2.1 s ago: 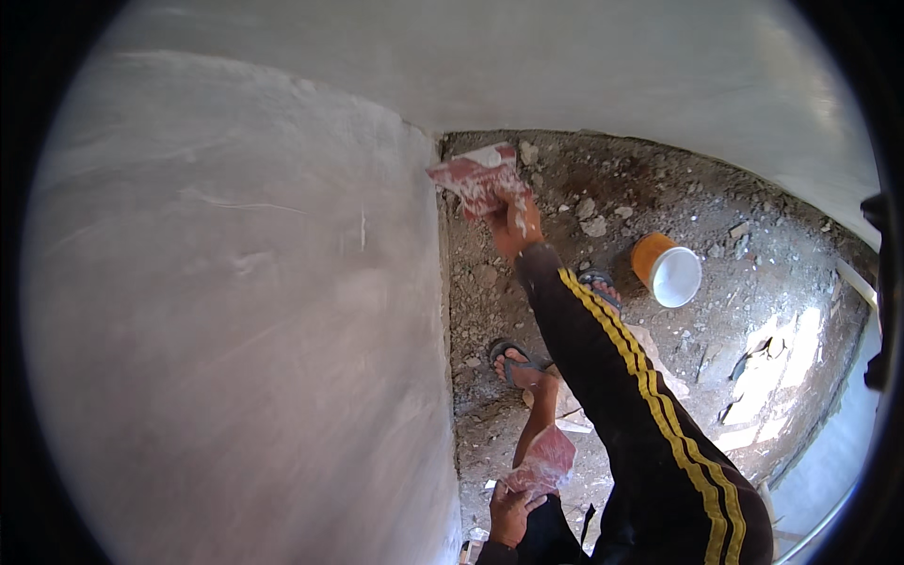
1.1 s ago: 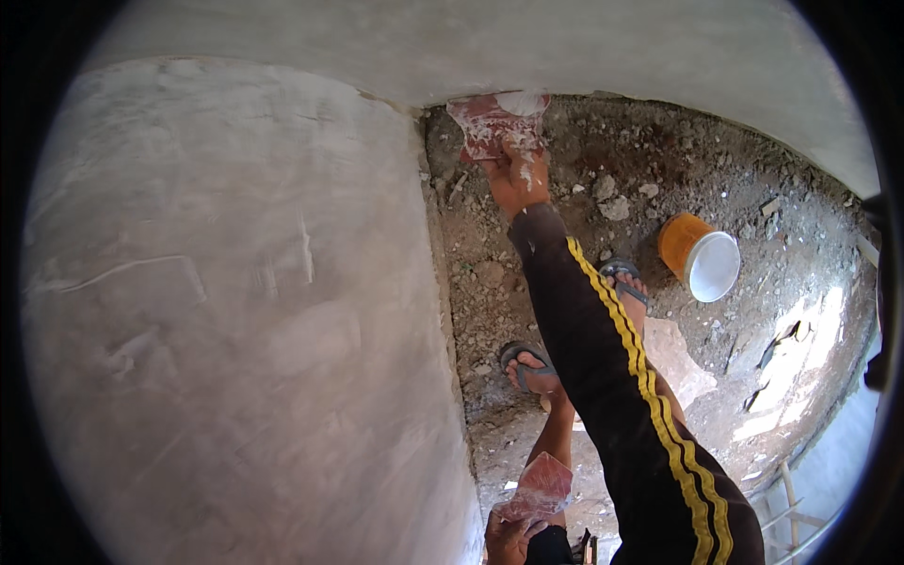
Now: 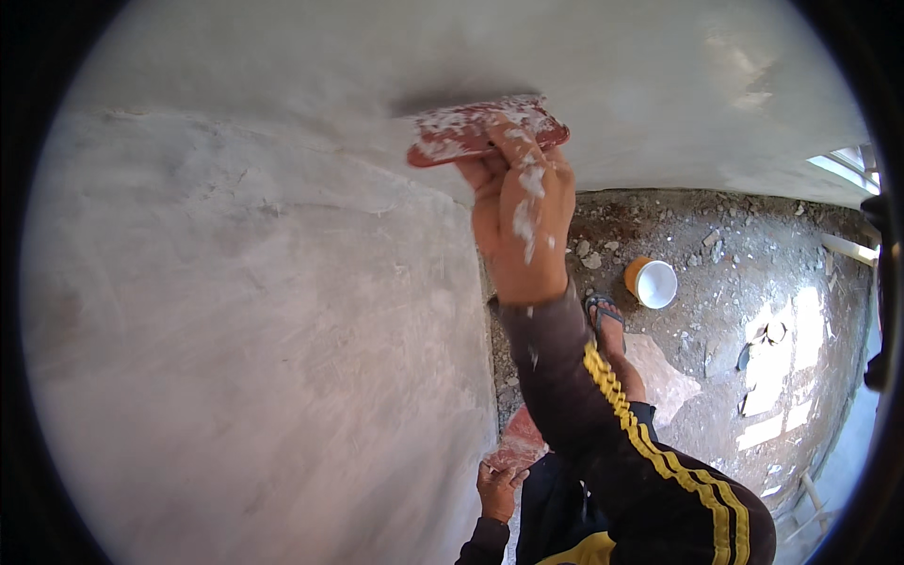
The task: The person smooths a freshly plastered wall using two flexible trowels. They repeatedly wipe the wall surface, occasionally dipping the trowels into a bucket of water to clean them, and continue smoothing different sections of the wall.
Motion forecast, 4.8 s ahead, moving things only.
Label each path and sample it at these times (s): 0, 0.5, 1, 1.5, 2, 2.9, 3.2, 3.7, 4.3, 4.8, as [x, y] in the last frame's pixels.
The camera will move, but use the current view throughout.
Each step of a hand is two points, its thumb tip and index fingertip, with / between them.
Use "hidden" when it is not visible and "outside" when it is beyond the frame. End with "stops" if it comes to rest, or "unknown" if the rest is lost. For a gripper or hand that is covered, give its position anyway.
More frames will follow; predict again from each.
wide red flexible trowel: [484, 131] [531, 236] [530, 209] [595, 259] [621, 253] [592, 261] [585, 251] [601, 233] [650, 297] [479, 384]
narrow red flexible trowel: [518, 442] [537, 442] [537, 428] [512, 303] [526, 272] [528, 281] [531, 280] [527, 279] [409, 263] [378, 298]
left hand: [513, 469]/[503, 456] [529, 465]/[521, 452] [533, 450]/[522, 439] [506, 341]/[499, 327] [512, 318]/[507, 298] [506, 330]/[502, 295] [508, 330]/[506, 296] [506, 333]/[502, 296] [426, 343]/[394, 313] [378, 399]/[334, 371]
right hand: [510, 145]/[505, 129] [540, 248]/[537, 242] [534, 216]/[532, 209] [603, 294]/[606, 272] [626, 323]/[651, 290] [599, 320]/[603, 292] [601, 304]/[600, 278] [610, 308]/[622, 268] [681, 346]/[675, 286] [569, 440]/[553, 325]

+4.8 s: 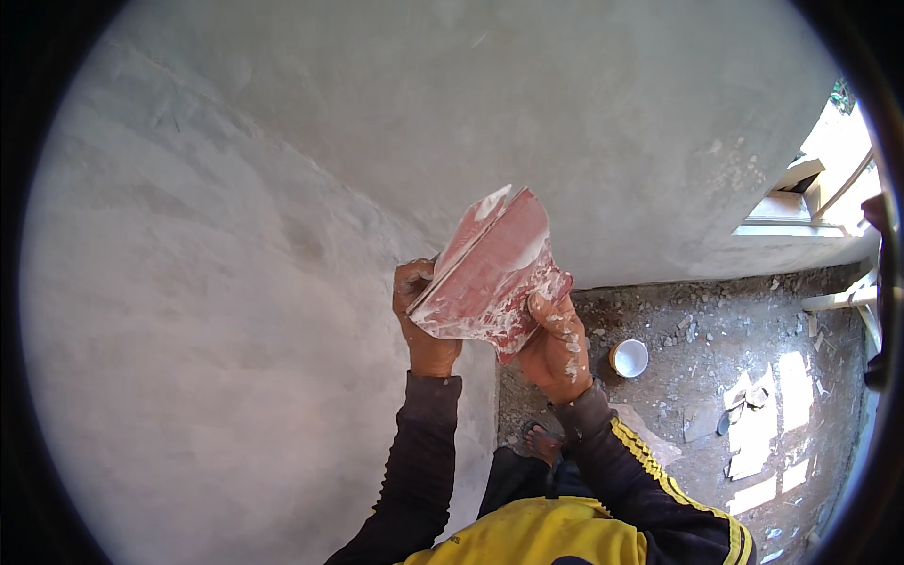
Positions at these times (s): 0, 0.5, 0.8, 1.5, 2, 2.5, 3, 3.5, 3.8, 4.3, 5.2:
wide red flexible trowel: [497, 280] [528, 282] [542, 315] [535, 291] [546, 293] [502, 237] [503, 300] [484, 282] [454, 254] [429, 245] [470, 257]
narrow red flexible trowel: [466, 234] [461, 335] [513, 461] [513, 487] [509, 471] [478, 475] [499, 477] [497, 481] [483, 481] [490, 467] [478, 464]
left hand: [452, 283]/[432, 272] [453, 360]/[446, 350] [495, 479]/[491, 474] [505, 502]/[499, 499] [499, 487]/[493, 483] [479, 483]/[475, 477] [487, 497]/[481, 492] [488, 500]/[483, 494] [482, 491]/[477, 483] [486, 480]/[481, 472] [481, 474]/[477, 465]
right hand: [537, 301]/[528, 263] [550, 301]/[544, 281] [551, 328]/[550, 321] [539, 307]/[541, 300] [546, 301]/[548, 296] [496, 244]/[496, 239] [503, 308]/[506, 304] [486, 290]/[493, 283] [462, 266]/[465, 255] [454, 251]/[448, 250] [465, 264]/[470, 258]

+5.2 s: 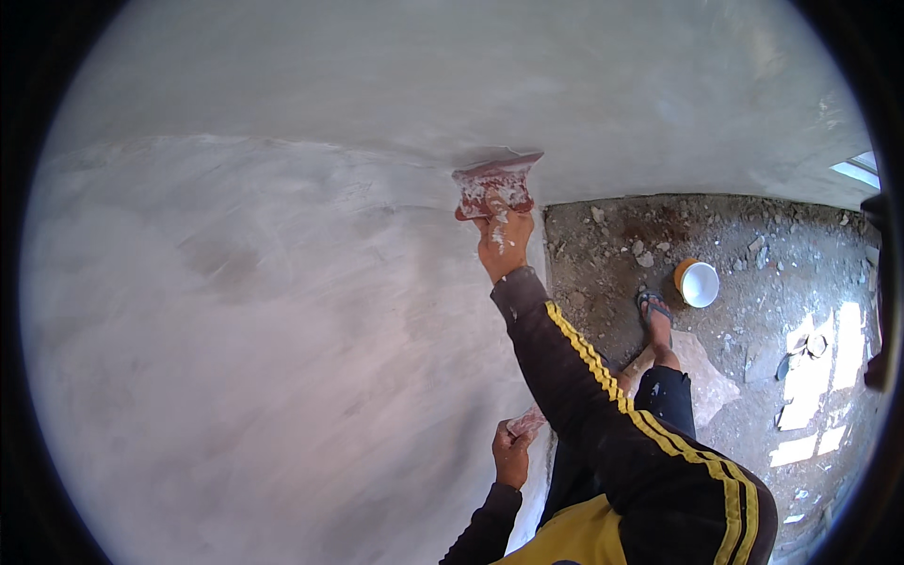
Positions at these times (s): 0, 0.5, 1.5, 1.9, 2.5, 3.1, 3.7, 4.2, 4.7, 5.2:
wide red flexible trowel: [496, 184] [316, 116] [534, 207] [437, 110] [564, 138] [640, 207] [607, 160] [584, 123] [579, 170] [705, 72]
narrow red flexible trowel: [525, 422] [527, 418] [530, 408] [502, 424] [532, 398] [544, 404] [542, 389] [521, 407] [519, 407] [512, 393]
left hand: [527, 434]/[524, 423] [506, 443]/[500, 430] [520, 437]/[514, 427] [513, 430]/[508, 422] [517, 424]/[514, 413] [527, 429]/[531, 415] [531, 414]/[534, 399] [512, 433]/[513, 419] [506, 435]/[508, 421] [501, 424]/[499, 405]
right hand: [490, 195]/[496, 185] [285, 141]/[287, 143] [535, 216]/[534, 205] [423, 138]/[424, 135] [575, 155]/[572, 143] [628, 231]/[634, 219] [588, 176]/[595, 159] [556, 167]/[577, 126] [577, 177]/[583, 168] [742, 108]/[729, 98]

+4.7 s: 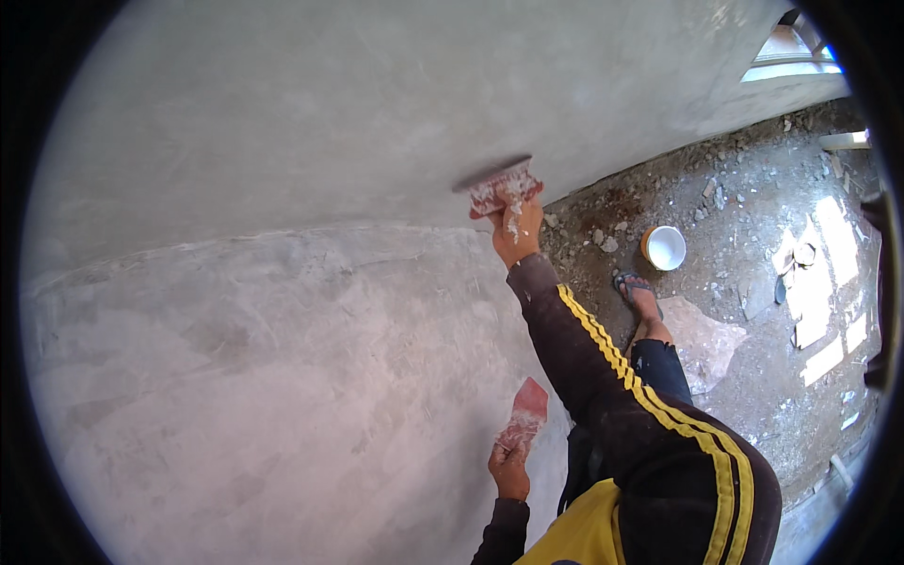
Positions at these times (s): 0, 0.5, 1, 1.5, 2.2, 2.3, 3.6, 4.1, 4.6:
wide red flexible trowel: [503, 186] [556, 60] [629, 72] [571, 130] [629, 87] [596, 92] [684, 332] stops
narrow red flexible trowel: [524, 415] [513, 404] [521, 389] [528, 379] [533, 371] [535, 368] [649, 250] [642, 249] [648, 256]
left hand: [521, 444]/[518, 431] [511, 435]/[505, 418] [519, 424]/[511, 405] [527, 412]/[519, 392] [528, 400]/[520, 379] [528, 400]/[519, 379] [646, 262]/[640, 254] [642, 258]/[636, 252] [645, 260]/[646, 255]
right hand: [503, 193]/[506, 184] [599, 74]/[586, 71] [667, 88]/[660, 82] [598, 132]/[594, 130] [592, 152]/[595, 115] [582, 150]/[581, 114] [691, 345]/[691, 340] [694, 347]/[695, 342] [697, 348]/[698, 341]

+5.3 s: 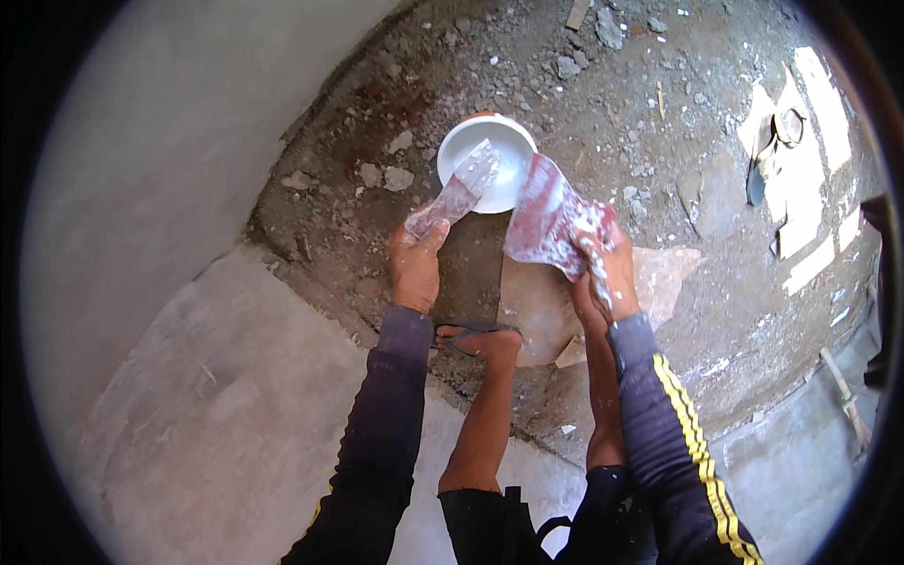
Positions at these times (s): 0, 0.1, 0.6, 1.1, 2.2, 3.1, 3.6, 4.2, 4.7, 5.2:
wide red flexible trowel: [554, 219] [547, 210] [547, 218] [518, 216] hidden hidden hidden hidden hidden hidden
narrow red flexible trowel: [458, 189] [455, 193] [475, 185] [381, 269] hidden outside outside outside outside outside
left hand: [442, 221]/[439, 206] [442, 226]/[439, 209] [459, 221]/[460, 201] [416, 300]/[385, 257] unknown
right hand: [573, 229]/[576, 211] [567, 218]/[570, 200] [577, 226]/[577, 202] [578, 258]/[542, 171] unknown

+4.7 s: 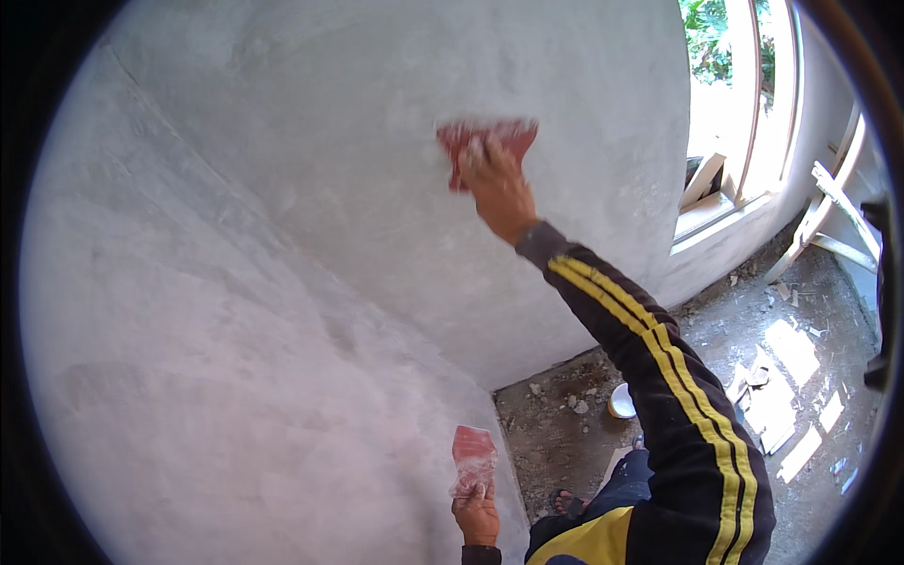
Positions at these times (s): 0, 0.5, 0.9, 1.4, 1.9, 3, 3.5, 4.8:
wide red flexible trowel: [487, 145] [545, 72] [529, 129] [565, 391] [626, 392] [658, 459] [660, 459] [621, 405]
narrow red flexible trowel: [473, 460] [485, 448] [479, 448] [487, 428] [569, 415] [610, 406] [619, 415] [607, 392]
left hand: [480, 486]/[471, 475] [490, 477]/[481, 464] [485, 477]/[475, 464] [484, 458]/[478, 445] [552, 427]/[550, 417] [614, 418]/[608, 413] [617, 420]/[614, 416] [610, 396]/[613, 386]
right hand: [482, 181]/[459, 152] [572, 60]/[585, 59] [535, 164]/[513, 138] [586, 390]/[581, 377] [643, 382]/[632, 370] [669, 459]/[670, 458] [669, 460]/[672, 458] [630, 414]/[626, 405]

